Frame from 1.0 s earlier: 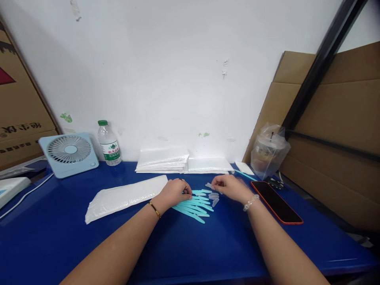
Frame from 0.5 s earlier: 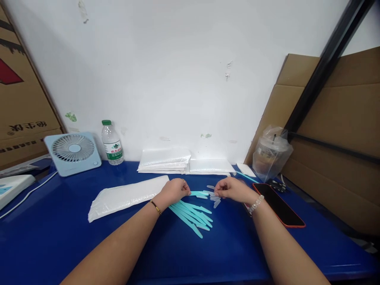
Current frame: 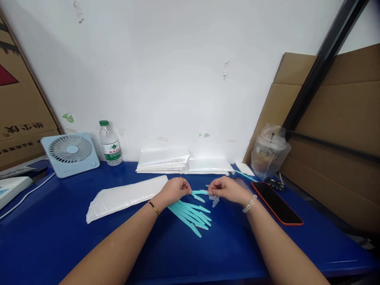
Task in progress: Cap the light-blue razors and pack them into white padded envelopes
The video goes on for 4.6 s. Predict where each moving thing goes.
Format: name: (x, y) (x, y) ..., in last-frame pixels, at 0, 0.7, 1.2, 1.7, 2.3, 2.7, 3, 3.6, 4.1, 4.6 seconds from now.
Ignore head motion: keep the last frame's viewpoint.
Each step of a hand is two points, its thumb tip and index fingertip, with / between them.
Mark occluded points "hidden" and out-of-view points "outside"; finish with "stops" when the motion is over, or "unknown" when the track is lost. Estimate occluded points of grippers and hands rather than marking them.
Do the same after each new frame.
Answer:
light-blue razor: (192, 206) (191, 189) (193, 183) (193, 185) (193, 189) (196, 190) (196, 190) (196, 190) (196, 190) hidden
light-blue razor: hidden (192, 212) (192, 212) (192, 212) (192, 212) (195, 208) (194, 187) (193, 185) (197, 188) (197, 188)
light-blue razor: hidden hidden hidden hidden hidden hidden (190, 209) (190, 209) (190, 209) (198, 184)
clear razor cap: (208, 186) (210, 186) (214, 170) (203, 182) (206, 190) (206, 190) (206, 190) (206, 190) hidden hidden
clear razor cap: hidden hidden (218, 190) (218, 190) (216, 186) (212, 179) (210, 183) (205, 184) (206, 189) (206, 189)
clear razor cap: hidden hidden hidden hidden (229, 196) (229, 196) (229, 196) (229, 196) (228, 195) (225, 188)
left hand: (192, 191)/(189, 193) (195, 207)/(194, 206) (192, 183)/(189, 187) (195, 185)/(191, 188) (192, 194)/(192, 187) (195, 208)/(193, 207) (194, 188)/(190, 189) (193, 187)/(190, 189) (195, 204)/(195, 197) (200, 188)/(196, 188)
right hand: (210, 193)/(210, 195) (212, 185)/(211, 184) (216, 170)/(214, 172) (208, 177)/(206, 179) (217, 186)/(219, 188) (214, 181)/(214, 181) (215, 181)/(214, 183) (211, 184)/(210, 185) (231, 195)/(226, 195) (227, 190)/(224, 189)

